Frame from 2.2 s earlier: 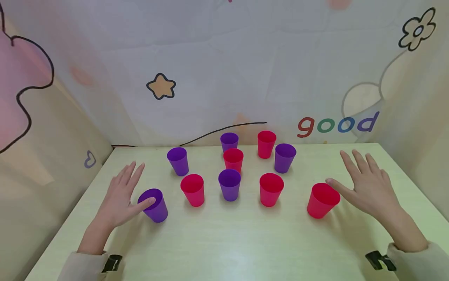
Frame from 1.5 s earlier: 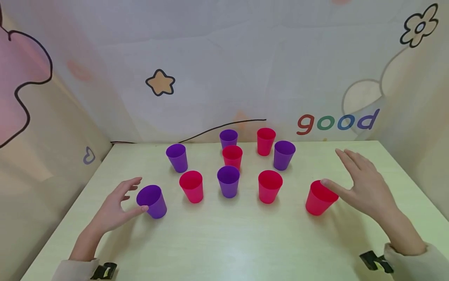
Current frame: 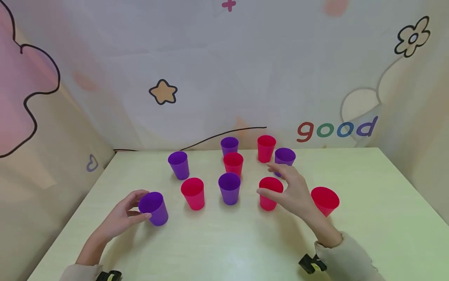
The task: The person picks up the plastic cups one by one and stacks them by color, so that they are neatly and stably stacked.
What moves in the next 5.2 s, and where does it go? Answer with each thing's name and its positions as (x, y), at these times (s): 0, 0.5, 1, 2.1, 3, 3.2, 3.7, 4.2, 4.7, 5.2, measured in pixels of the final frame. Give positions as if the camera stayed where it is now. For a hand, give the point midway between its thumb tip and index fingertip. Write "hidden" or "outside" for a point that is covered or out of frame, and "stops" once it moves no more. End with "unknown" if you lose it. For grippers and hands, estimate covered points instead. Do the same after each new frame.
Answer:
purple plastic cup: (229, 189) (229, 189) (229, 189) (229, 189) (227, 187) (226, 187) (221, 185) (213, 183) (201, 180) (189, 178)
right hand: (262, 174) (244, 176) (235, 179) (230, 180) (228, 177) (227, 177) (223, 174) (215, 172) (203, 171) (191, 169)

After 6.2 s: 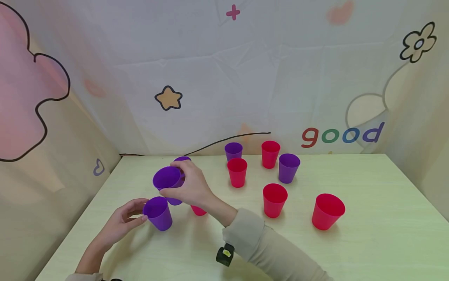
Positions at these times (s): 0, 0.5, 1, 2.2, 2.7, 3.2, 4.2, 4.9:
purple plastic cup: (168, 183) (157, 186) (152, 192) (154, 204) stops
right hand: (172, 176) (162, 178) (157, 183) (159, 196) (160, 199) (162, 194) (183, 187) (206, 188)

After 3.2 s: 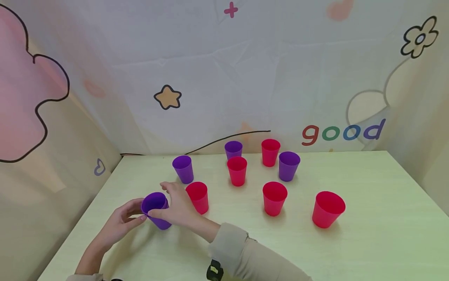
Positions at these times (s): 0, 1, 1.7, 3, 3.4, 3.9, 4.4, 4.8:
right hand: (162, 193) (183, 186) (205, 187) (273, 180) (295, 171) (304, 161) (303, 157) (295, 156)

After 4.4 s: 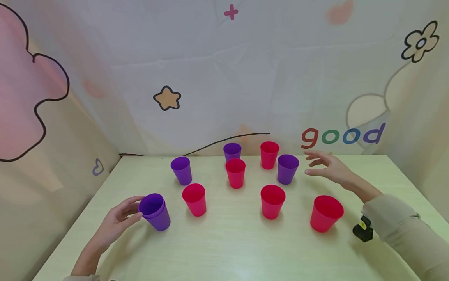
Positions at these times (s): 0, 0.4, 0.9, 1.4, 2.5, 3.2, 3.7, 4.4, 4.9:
purple plastic cup: (287, 169) (287, 169) (287, 169) (285, 168) (300, 163) (303, 161) (297, 167) (273, 180) (245, 188)
right hand: (302, 160) (294, 158) (289, 160) (286, 161) (300, 153) (305, 150) (298, 154) (274, 167) (249, 174)

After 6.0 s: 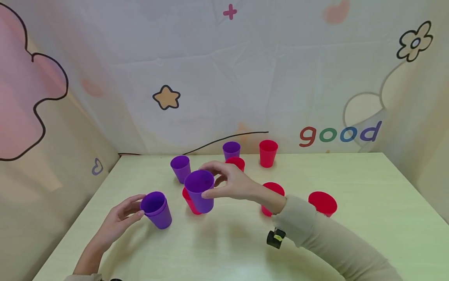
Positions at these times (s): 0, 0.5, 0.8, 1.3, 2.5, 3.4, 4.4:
purple plastic cup: (200, 190) (188, 187) (178, 185) (164, 181) (146, 190) (151, 199) (152, 200)
right hand: (205, 180) (193, 177) (184, 175) (169, 171) (153, 181) (157, 194) (172, 177)

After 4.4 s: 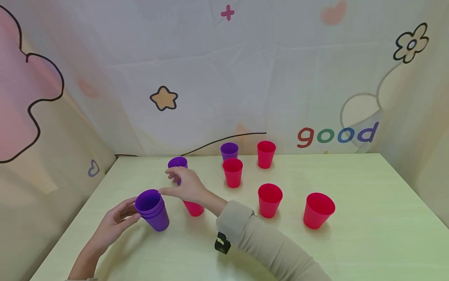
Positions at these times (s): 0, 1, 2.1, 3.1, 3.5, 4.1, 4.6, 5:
purple plastic cup: (177, 164) (177, 164) (177, 168) (175, 164) (173, 163) (172, 162) (167, 163) (163, 168)
right hand: (169, 179) (183, 159) (183, 163) (183, 156) (182, 154) (182, 152) (180, 152) (176, 157)

